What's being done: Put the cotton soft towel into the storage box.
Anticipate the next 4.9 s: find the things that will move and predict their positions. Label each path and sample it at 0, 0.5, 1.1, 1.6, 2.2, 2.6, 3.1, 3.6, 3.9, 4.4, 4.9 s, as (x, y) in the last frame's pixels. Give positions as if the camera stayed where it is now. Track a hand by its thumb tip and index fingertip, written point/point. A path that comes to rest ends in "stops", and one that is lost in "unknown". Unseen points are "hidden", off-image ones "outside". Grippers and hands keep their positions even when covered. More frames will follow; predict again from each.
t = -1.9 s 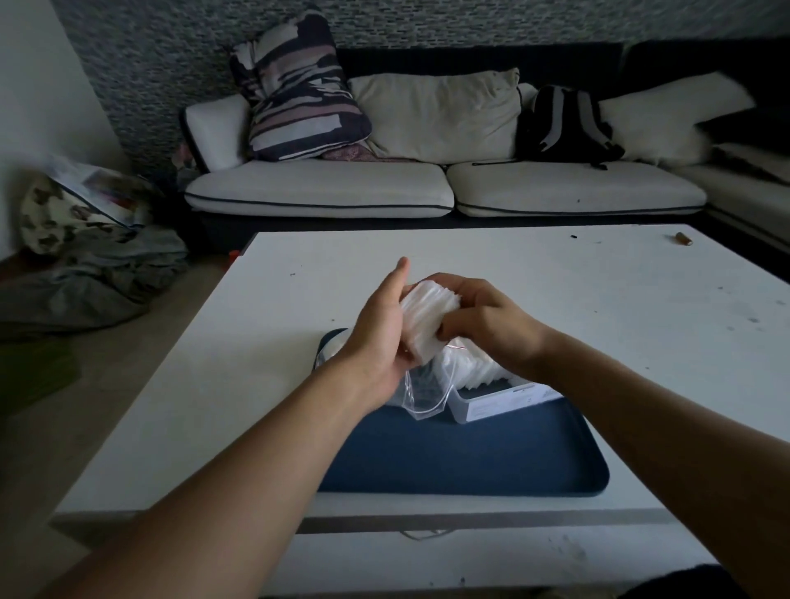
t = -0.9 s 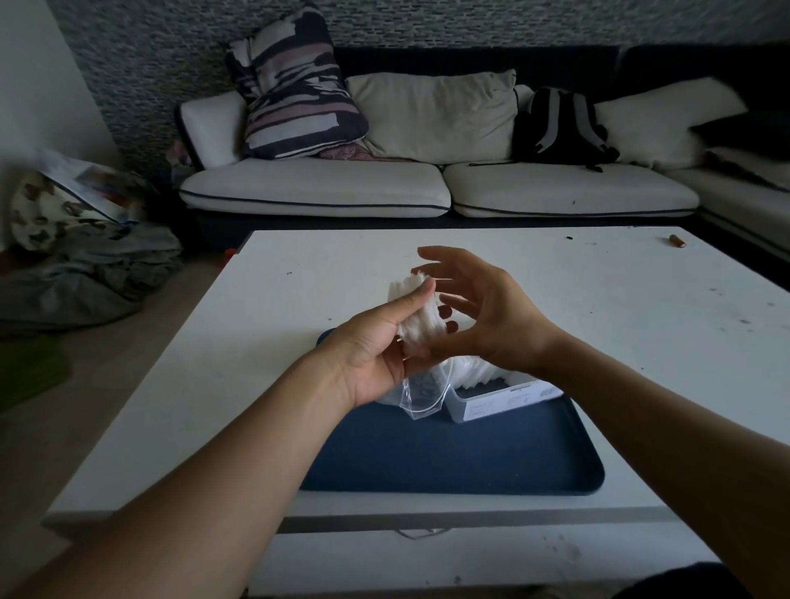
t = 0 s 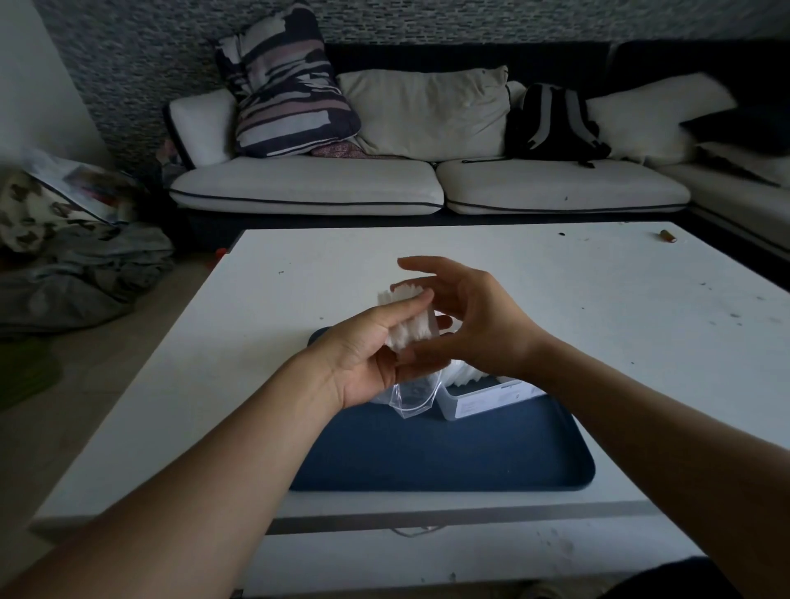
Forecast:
clear plastic zip bag: (413, 394) (413, 394) (413, 394) (413, 394) (413, 394) (413, 394) (413, 394) (413, 394) (413, 394) (413, 394) (363, 372)
stack of white cotton pads: (406, 317) (421, 346) (425, 310) (442, 297) (503, 350) (474, 359) (472, 365) (472, 366) (473, 363) hidden hidden
left hand: (437, 298)/(446, 307) (455, 327)/(469, 332) (371, 235)/(415, 274) (380, 252)/(435, 265) (502, 363)/(491, 360) (496, 417)/(490, 379) (476, 409)/(463, 407) (445, 393)/(455, 402) (439, 393)/(453, 404) (435, 391)/(445, 403) (329, 322)/(328, 313)
right hand: (409, 358)/(407, 266) (426, 391)/(392, 287) (423, 310)/(407, 299) (397, 277)/(407, 301) (492, 300)/(517, 329) (471, 325)/(504, 342) (498, 382)/(513, 358) (483, 383)/(508, 363) (501, 374)/(508, 336) (478, 382)/(486, 386) (404, 370)/(381, 380)

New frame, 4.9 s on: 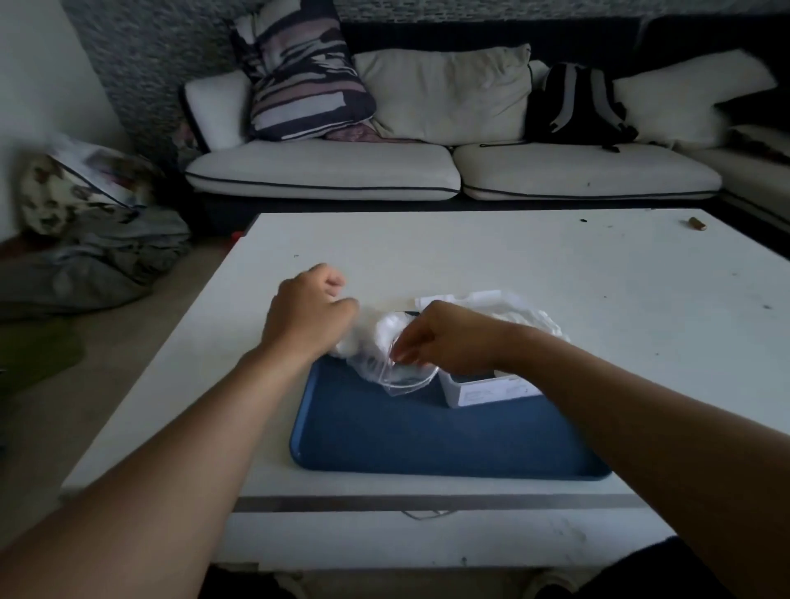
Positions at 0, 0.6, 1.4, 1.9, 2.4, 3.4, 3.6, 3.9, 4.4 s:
clear plastic zip bag: (384, 353) (379, 340) (393, 337) (395, 337) (391, 344) (397, 367) (412, 407) stops
stack of white cotton pads: hidden (373, 338) (377, 333) (377, 339) (388, 346) (451, 310) (435, 306) (454, 292) (444, 273)
left hand: (347, 304)/(346, 296) (355, 339)/(362, 337) (356, 318)/(371, 322) (353, 331)/(372, 321) (338, 334)/(356, 322) (351, 274)/(343, 287) (416, 246)/(474, 299) (439, 261)/(478, 277) (420, 235)/(479, 265)
right hand: (422, 355)/(398, 364) (398, 346)/(384, 346) (398, 340)/(387, 303) (399, 347)/(409, 344) (407, 356)/(412, 346) (460, 325)/(441, 318) (444, 301)/(427, 308) (458, 283)/(447, 254) (427, 306)/(435, 246)

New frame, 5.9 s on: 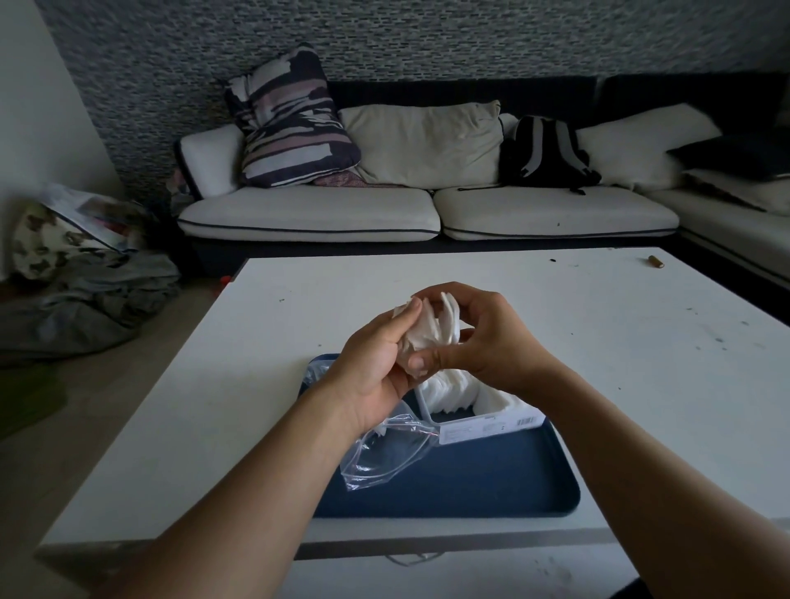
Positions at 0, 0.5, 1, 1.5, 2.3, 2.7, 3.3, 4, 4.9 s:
stack of white cotton pads: (430, 331) (428, 339) (425, 338) (425, 344) (421, 346) (421, 343) (424, 351) (426, 332) (422, 348)
left hand: (424, 301)/(441, 311) (438, 301)/(458, 321) (441, 305)/(458, 317) (427, 295)/(455, 320) (439, 305)/(457, 324) (450, 319)/(457, 321) (432, 329)/(453, 336) (406, 317)/(419, 296) (435, 315)/(444, 328)
right hand: (409, 362)/(413, 311) (406, 383)/(409, 311) (407, 374)/(410, 328) (428, 351)/(423, 306) (414, 366)/(416, 299) (413, 367)/(418, 294) (428, 330)/(414, 332) (433, 336)/(408, 314) (404, 366)/(410, 327)

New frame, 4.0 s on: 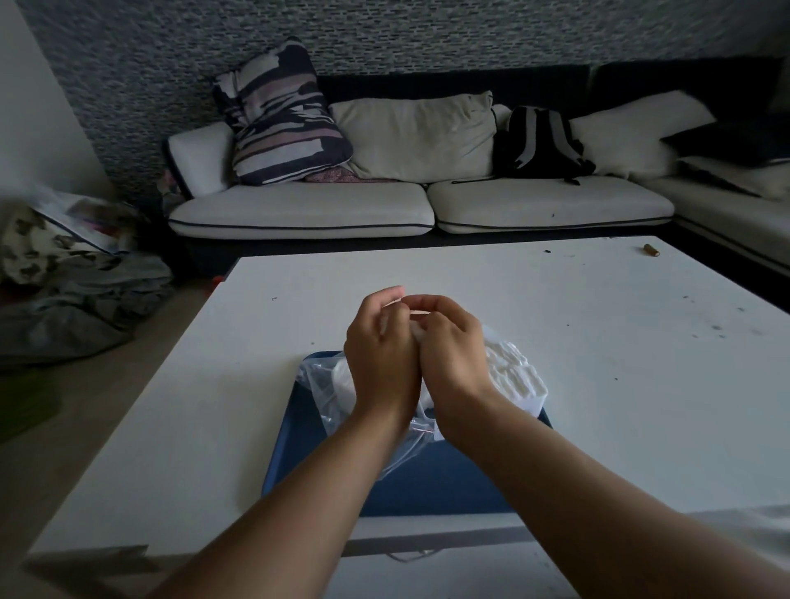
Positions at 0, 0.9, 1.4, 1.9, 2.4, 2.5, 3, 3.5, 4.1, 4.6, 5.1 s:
clear plastic zip bag: (331, 394) (331, 394) (331, 394) (331, 394) (331, 394) (331, 394) (331, 394) (331, 394) (364, 443) (360, 396) (360, 395)
stack of white cotton pads: (416, 327) (413, 343) (417, 330) (406, 335) (439, 371) (453, 385) (450, 391) hidden hidden hidden hidden
left hand: (396, 312)/(408, 290) (425, 309)/(434, 322) (429, 291)/(443, 308) (397, 294)/(416, 311) (450, 371)/(438, 361) (451, 409)/(445, 385) (453, 432)/(435, 420) (450, 440)/(426, 425) (371, 455)/(368, 375) (363, 352)/(355, 353) (338, 374)/(342, 368)
right hand: (423, 331)/(397, 309) (394, 362)/(400, 322) (401, 354)/(413, 342) (402, 352)/(396, 347) (468, 366)/(477, 368) (466, 379)/(476, 385) (477, 394)/(480, 385) (444, 396)/(449, 406) (391, 441)/(391, 453) (382, 415)/(368, 386) (390, 394)/(378, 393)

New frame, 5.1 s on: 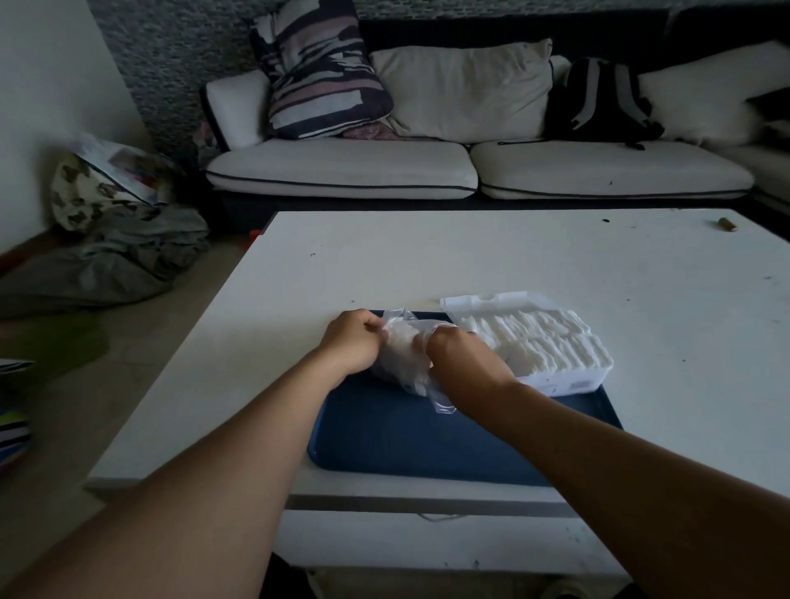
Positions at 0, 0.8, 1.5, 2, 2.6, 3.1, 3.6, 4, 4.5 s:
clear plastic zip bag: (406, 356) (412, 355) (468, 422) stops
stack of white cotton pads: (404, 345) (472, 307) (477, 289) (470, 290) (481, 296) (490, 302) (495, 299) (500, 308) (496, 308)
left hand: (383, 333)/(385, 327) (384, 300)/(381, 316) (477, 254)/(510, 275) (473, 253)/(498, 282) (475, 252)/(510, 286) (481, 259)/(518, 290) (475, 259)/(508, 291) (488, 267)/(527, 312) (478, 235)/(520, 306)
right hand: (439, 357)/(424, 355) (474, 316)/(469, 299) (481, 279)/(473, 259) (486, 273)/(481, 256) (491, 278)/(481, 267) (491, 277)/(484, 264) (515, 269)/(506, 265) (498, 278)/(496, 273) (465, 302)/(459, 306)

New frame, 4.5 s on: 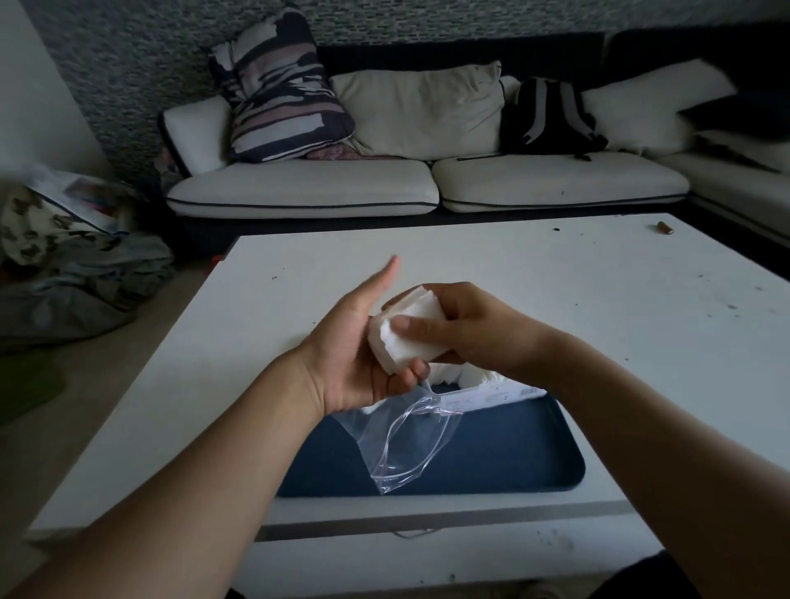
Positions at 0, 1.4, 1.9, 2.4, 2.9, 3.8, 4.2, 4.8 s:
clear plastic zip bag: (399, 435) (399, 435) (399, 435) (399, 435) (399, 435) (349, 377) (353, 381) (358, 391)
stack of white cotton pads: (407, 331) (435, 366) (441, 373) hidden hidden hidden hidden hidden
stack of white cotton pads: (355, 371) (355, 371) (355, 371) (355, 371) (355, 371) (355, 371) (357, 396) (356, 400)
left hand: (406, 259)/(449, 323) (452, 378)/(438, 387) (458, 410)/(448, 403) (450, 406)/(438, 399) (447, 401)/(426, 397) (344, 364)/(347, 368) (325, 360)/(345, 363) (374, 354)/(367, 373)
right hand: (400, 323)/(399, 326) (453, 366)/(467, 367) (455, 366)/(463, 361) (445, 382)/(450, 397) (438, 391)/(440, 402) (388, 367)/(376, 367) (386, 373)/(361, 362) (378, 396)/(376, 368)

